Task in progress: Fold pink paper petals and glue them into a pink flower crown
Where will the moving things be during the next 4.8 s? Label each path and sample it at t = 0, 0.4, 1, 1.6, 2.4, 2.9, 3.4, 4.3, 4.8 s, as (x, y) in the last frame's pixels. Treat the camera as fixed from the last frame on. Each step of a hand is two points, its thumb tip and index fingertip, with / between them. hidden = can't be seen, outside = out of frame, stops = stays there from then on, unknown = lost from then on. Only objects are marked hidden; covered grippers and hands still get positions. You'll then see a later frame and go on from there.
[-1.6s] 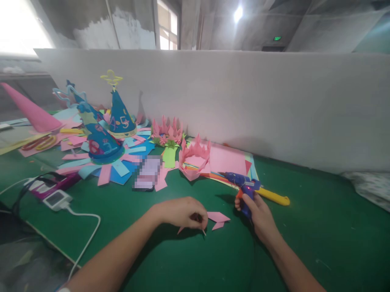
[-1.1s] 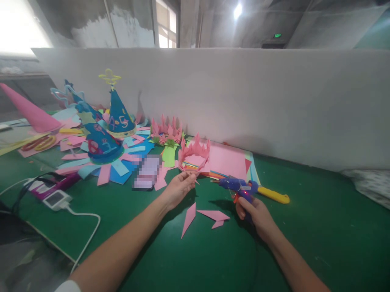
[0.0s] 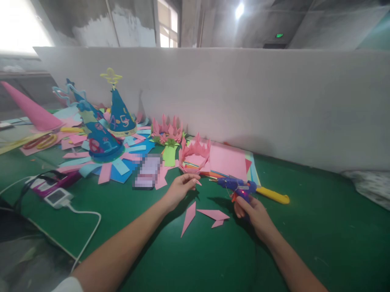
blue hot glue gun: (235, 187) (238, 187) (235, 186) (230, 189) (229, 191) stops
right hand: (236, 195)/(242, 210) (237, 195)/(242, 208) (237, 195)/(242, 210) (231, 198)/(237, 214) (228, 199)/(234, 213) stops

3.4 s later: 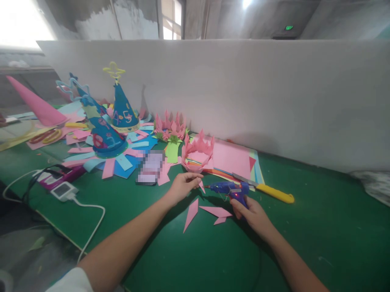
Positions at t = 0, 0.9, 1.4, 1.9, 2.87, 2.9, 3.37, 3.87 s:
folded pink paper petal: (201, 185) (200, 183) (199, 181) (199, 180) (196, 177) (197, 178) (201, 184) (194, 171)
left hand: (203, 179)/(203, 177) (202, 177)/(202, 176) (201, 176)/(201, 174) (201, 175)/(200, 173) (198, 171)/(195, 169) (199, 172)/(195, 170) (202, 178)/(195, 174) (185, 169)/(185, 170)
right hand: (231, 199)/(238, 213) (231, 198)/(238, 213) (231, 199)/(238, 213) (231, 198)/(238, 212) (235, 186)/(238, 190) (234, 184)/(235, 187) (202, 176)/(200, 179) (193, 165)/(196, 166)

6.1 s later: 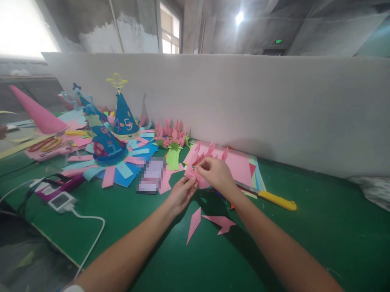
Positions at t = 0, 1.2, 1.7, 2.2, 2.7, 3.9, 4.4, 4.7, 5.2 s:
right hand: (199, 167)/(199, 171) (199, 167)/(199, 171) (199, 167)/(199, 170) (198, 167)/(197, 170) (197, 167)/(196, 170) (197, 168)/(196, 170) (197, 165)/(196, 167) (196, 166)/(195, 168) (203, 177)/(200, 171)

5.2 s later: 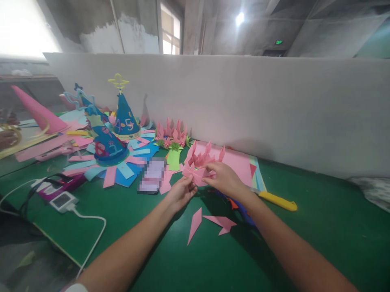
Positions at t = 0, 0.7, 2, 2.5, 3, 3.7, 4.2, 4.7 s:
blue hot glue gun: (232, 202) (232, 202) (241, 188) (242, 195) (235, 195) stops
folded pink paper petal: (195, 223) (195, 223) (193, 225) (202, 190) (205, 192) (203, 191) (202, 190) (200, 187)
left hand: (194, 175)/(190, 180) (192, 177)/(188, 178) (201, 231)/(198, 223) (205, 185)/(199, 189) (204, 183)/(198, 188) (202, 181)/(197, 187) (202, 181)/(196, 187) (200, 178)/(192, 184)
right hand: (204, 177)/(200, 171) (205, 174)/(202, 163) (243, 199)/(239, 196) (243, 203)/(243, 215) (238, 202)/(237, 211) (237, 203)/(234, 210) (237, 204)/(237, 212) (237, 204)/(237, 212)

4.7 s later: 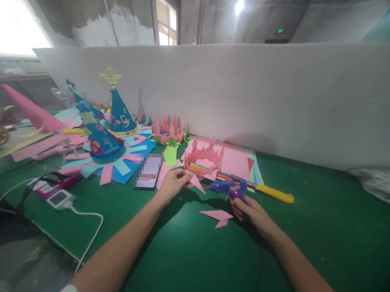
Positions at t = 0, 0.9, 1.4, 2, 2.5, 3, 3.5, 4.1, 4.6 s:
blue hot glue gun: (230, 188) (230, 188) (231, 185) (237, 186) stops
pink paper flower crown: (204, 159) (204, 159) (204, 159) (204, 159) (202, 158) (204, 158) (199, 159) (196, 161) (196, 161)
folded pink paper petal: (196, 182) (192, 177) (185, 170) (197, 186) (195, 186) (199, 173) (205, 156) (194, 158) (192, 159)
left hand: (196, 173)/(189, 180) (190, 168)/(185, 174) (183, 162)/(183, 166) (199, 179)/(190, 176) (183, 164)/(184, 175) (194, 172)/(194, 174) (186, 165)/(185, 173) (190, 166)/(188, 175) (191, 166)/(189, 175)
right hand: (233, 198)/(234, 206) (233, 197)/(234, 207) (234, 191)/(236, 196) (201, 173)/(200, 178) (195, 175)/(198, 179) (200, 163)/(200, 166) (210, 147)/(211, 150) (200, 151)/(202, 156) (196, 151)/(198, 157)

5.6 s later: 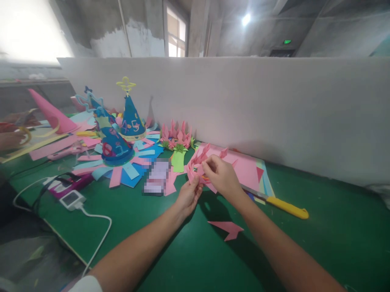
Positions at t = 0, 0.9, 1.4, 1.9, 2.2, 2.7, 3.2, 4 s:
left hand: (199, 174)/(200, 178) (198, 174)/(200, 178) (198, 174)/(200, 177) (197, 175)/(199, 178) (197, 175)/(199, 177) (197, 175)/(199, 177) (199, 176)/(201, 178) (194, 173)/(192, 174)
right hand: (204, 163)/(206, 170) (204, 164)/(207, 171) (200, 175)/(200, 163) (203, 171)/(204, 158) (202, 174)/(201, 154) (202, 174)/(200, 152) (204, 174)/(201, 150) (247, 196)/(253, 192)

